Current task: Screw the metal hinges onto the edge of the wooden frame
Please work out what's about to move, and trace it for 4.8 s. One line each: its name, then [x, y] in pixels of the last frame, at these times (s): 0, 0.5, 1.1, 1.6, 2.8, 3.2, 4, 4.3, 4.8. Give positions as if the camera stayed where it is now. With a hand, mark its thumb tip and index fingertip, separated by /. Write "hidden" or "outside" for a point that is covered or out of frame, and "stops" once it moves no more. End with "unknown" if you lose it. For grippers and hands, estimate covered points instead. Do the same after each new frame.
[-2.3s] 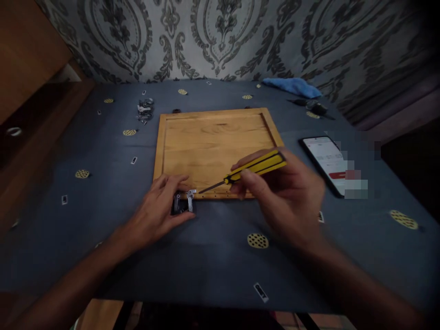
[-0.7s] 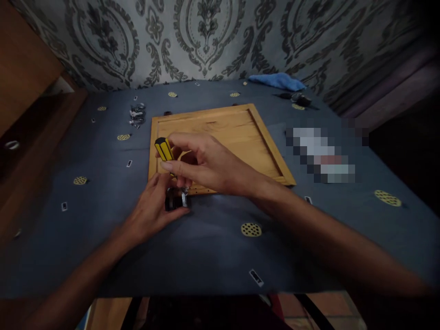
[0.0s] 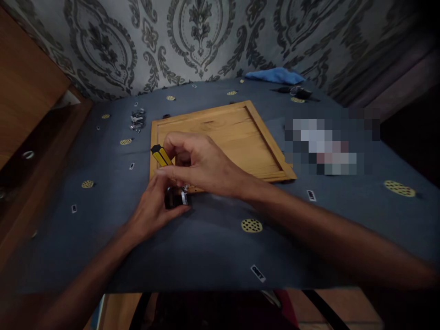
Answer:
yellow and black screwdriver: [166, 165] [168, 162] [176, 155] [174, 158] [168, 167] [166, 170] [176, 154] [173, 157] [169, 162]
right hand: [153, 170]/[172, 165] [154, 165]/[176, 166] [161, 153]/[188, 154] [160, 159]/[185, 159] [156, 172]/[171, 166] [153, 177]/[173, 174] [160, 150]/[183, 152] [161, 156]/[182, 156] [160, 163]/[173, 160]

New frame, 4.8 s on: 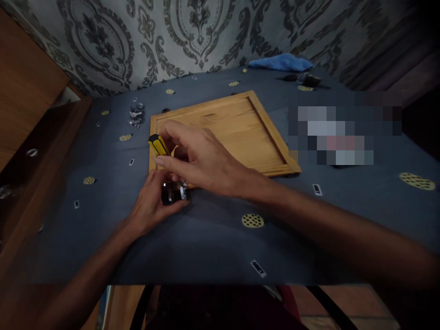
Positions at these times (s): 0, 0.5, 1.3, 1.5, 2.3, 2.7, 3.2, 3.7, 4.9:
yellow and black screwdriver: [164, 156] [164, 155] [164, 159] [166, 159] [165, 159] [165, 160] [157, 158] [161, 145] [163, 158]
left hand: [184, 196]/[176, 177] [184, 197]/[177, 176] [178, 209]/[171, 169] [177, 208]/[171, 171] [183, 204]/[176, 168] [182, 198]/[180, 172] [183, 197]/[173, 179] [184, 197]/[176, 172] [184, 197]/[174, 174]
right hand: [154, 157]/[167, 154] [151, 159]/[170, 152] [150, 162]/[173, 163] [151, 163]/[174, 164] [149, 164]/[175, 165] [150, 165]/[163, 158] [145, 163]/[155, 154] [131, 144]/[168, 141] [148, 159]/[169, 154]

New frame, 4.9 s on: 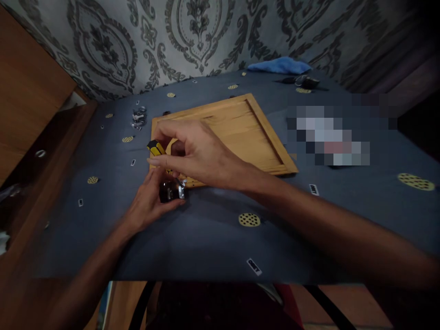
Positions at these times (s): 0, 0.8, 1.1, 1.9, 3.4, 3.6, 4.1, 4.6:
yellow and black screwdriver: [161, 157] [168, 146] [166, 152] [164, 156] [167, 154] [166, 154] [166, 157] [164, 160]
right hand: [147, 158]/[166, 153] [148, 136]/[171, 140] [152, 144]/[171, 145] [146, 153]/[169, 150] [149, 150]/[173, 147] [147, 150]/[173, 148] [149, 154]/[162, 156] [148, 161]/[163, 159]

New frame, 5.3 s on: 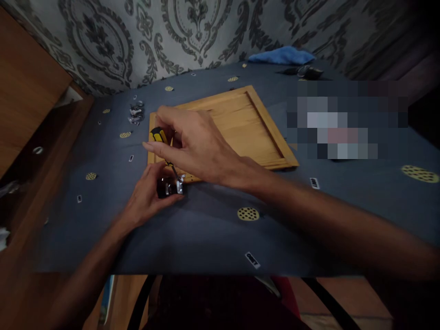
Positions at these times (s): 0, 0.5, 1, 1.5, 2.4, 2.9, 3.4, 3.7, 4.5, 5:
yellow and black screwdriver: [164, 148] [165, 150] [162, 152] [162, 151] [161, 150] [164, 153] [160, 156] [156, 155] stops
left hand: [180, 192]/[171, 165] [181, 192]/[171, 168] [181, 192]/[171, 175] [181, 192]/[171, 174] [181, 192]/[172, 167] [181, 192]/[171, 173] stops
right hand: [143, 142]/[166, 143] [152, 148]/[152, 147] [149, 153]/[149, 152] unknown

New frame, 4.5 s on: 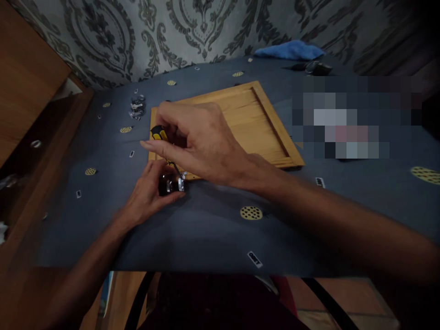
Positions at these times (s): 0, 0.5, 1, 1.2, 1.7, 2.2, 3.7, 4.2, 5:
yellow and black screwdriver: [164, 146] [161, 147] [167, 148] [165, 149] [166, 149] [165, 149] [166, 144] [163, 150] [173, 132]
left hand: [183, 189]/[174, 170] [183, 189]/[175, 169] [183, 189]/[174, 172] [183, 189]/[174, 171] [183, 190]/[173, 169] [182, 189]/[173, 169] [182, 190]/[173, 166] [184, 190]/[173, 172] [183, 191]/[175, 159]
right hand: [140, 138]/[167, 144] [144, 139]/[165, 148] [156, 147]/[159, 153] [148, 153]/[157, 155] [152, 145]/[135, 131] [155, 142]/[141, 141] [151, 138]/[151, 137] [145, 149]/[144, 145] [150, 111]/[146, 118]

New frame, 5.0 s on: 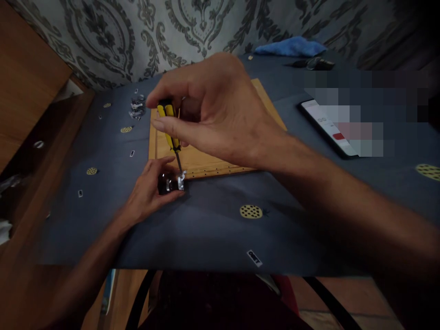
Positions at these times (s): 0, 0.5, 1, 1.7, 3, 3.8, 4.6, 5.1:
yellow and black screwdriver: [171, 131] [170, 136] [169, 137] [168, 142] [166, 147] [200, 134] [186, 148] [180, 151]
left hand: [183, 190]/[175, 158] [183, 190]/[175, 160] [181, 190]/[177, 161] [183, 190]/[177, 163] [181, 189]/[176, 165] [146, 163]/[143, 149] [186, 192]/[178, 160] [183, 190]/[179, 161]
right hand: [147, 110]/[144, 117] [151, 128]/[148, 127] [157, 129]/[150, 130] [150, 133]/[147, 132] [151, 143]/[152, 143] [199, 128]/[213, 123] [181, 142]/[185, 140] [178, 148]/[179, 147]

